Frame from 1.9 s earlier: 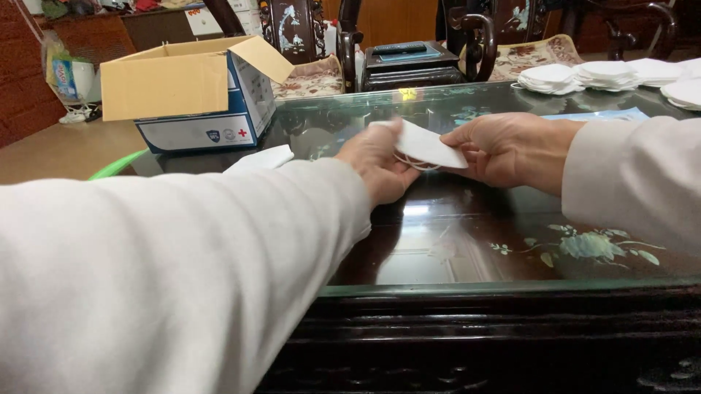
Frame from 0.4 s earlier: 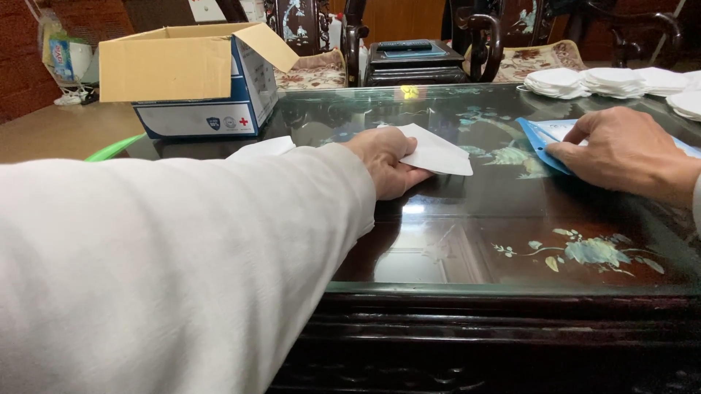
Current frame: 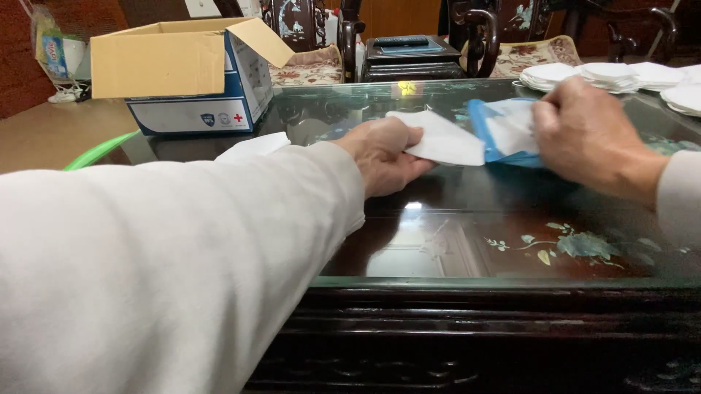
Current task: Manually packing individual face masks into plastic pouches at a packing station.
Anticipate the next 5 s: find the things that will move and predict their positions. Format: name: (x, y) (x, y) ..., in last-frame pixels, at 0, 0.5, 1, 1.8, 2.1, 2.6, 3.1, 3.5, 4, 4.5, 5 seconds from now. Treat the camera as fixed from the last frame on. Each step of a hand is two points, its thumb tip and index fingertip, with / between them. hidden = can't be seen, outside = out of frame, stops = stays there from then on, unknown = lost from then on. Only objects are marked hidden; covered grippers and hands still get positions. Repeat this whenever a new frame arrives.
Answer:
white folded face mask: (440, 139) (427, 159) hidden hidden hidden hidden hidden hidden hidden hidden hidden
blue and white plastic pouch: (520, 132) (499, 159) (461, 165) (479, 158) (475, 156) (473, 154) (466, 159) (464, 157) (460, 158) (473, 147) (562, 141)
left hand: (420, 133)/(423, 129) (407, 134)/(424, 137) (397, 163)/(390, 154) (433, 145)/(424, 160) (425, 155)/(422, 158) (426, 156)/(431, 153) (402, 167)/(404, 165) (435, 165)/(419, 160) (369, 147)/(382, 169) (387, 155)/(392, 142) (246, 153)/(229, 155)
right hand: (534, 106)/(535, 129) (436, 117)/(444, 130) (462, 120)/(476, 142) (461, 114)/(467, 112) (464, 116)/(469, 116) (462, 116)/(466, 110) (456, 120)/(462, 112) (457, 130)/(457, 117) (451, 135)/(464, 148) (474, 141)/(479, 145) (568, 129)/(572, 138)

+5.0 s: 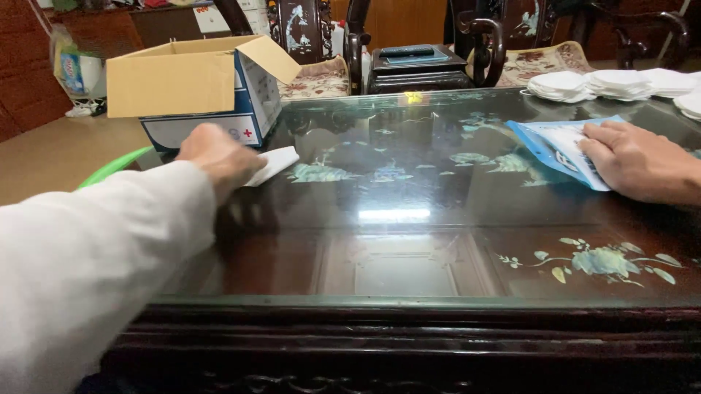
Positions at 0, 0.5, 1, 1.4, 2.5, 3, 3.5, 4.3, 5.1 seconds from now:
blue and white plastic pouch: (573, 151) (571, 151) (569, 150) (571, 150) (603, 125) (603, 125) (603, 125) (603, 125) (502, 149)
white folded face mask: (271, 164) (264, 166) (265, 165) (268, 162) (448, 103) (437, 154) (449, 125) (441, 157) (467, 152)
left hand: (258, 167)/(241, 169) (259, 181)/(219, 169) (260, 180)/(221, 169) (257, 180)/(233, 169) (422, 100)/(418, 112) (431, 151)/(443, 159) (425, 158)/(441, 158) (431, 150)/(435, 153) (448, 153)/(456, 152)
right hand: (579, 139)/(583, 147) (577, 140)/(578, 132) (577, 138)/(578, 130) (578, 138)/(578, 130) (469, 75)/(457, 85) (453, 150)/(448, 157) (473, 149)/(443, 154) (522, 124)/(549, 112) (501, 131)/(498, 155)

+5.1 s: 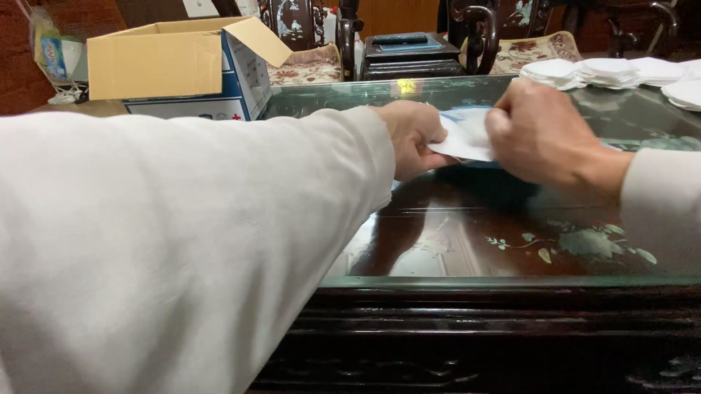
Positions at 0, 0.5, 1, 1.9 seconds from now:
blue and white plastic pouch: (498, 134) (471, 146) (483, 157) (471, 158)
left hand: (444, 139)/(451, 138) (421, 76)/(446, 108) (411, 171)/(427, 165) (428, 158)/(415, 157)
right hand: (497, 116)/(494, 141) (475, 112)/(481, 131) (486, 114)/(482, 105) (470, 132)/(466, 139)

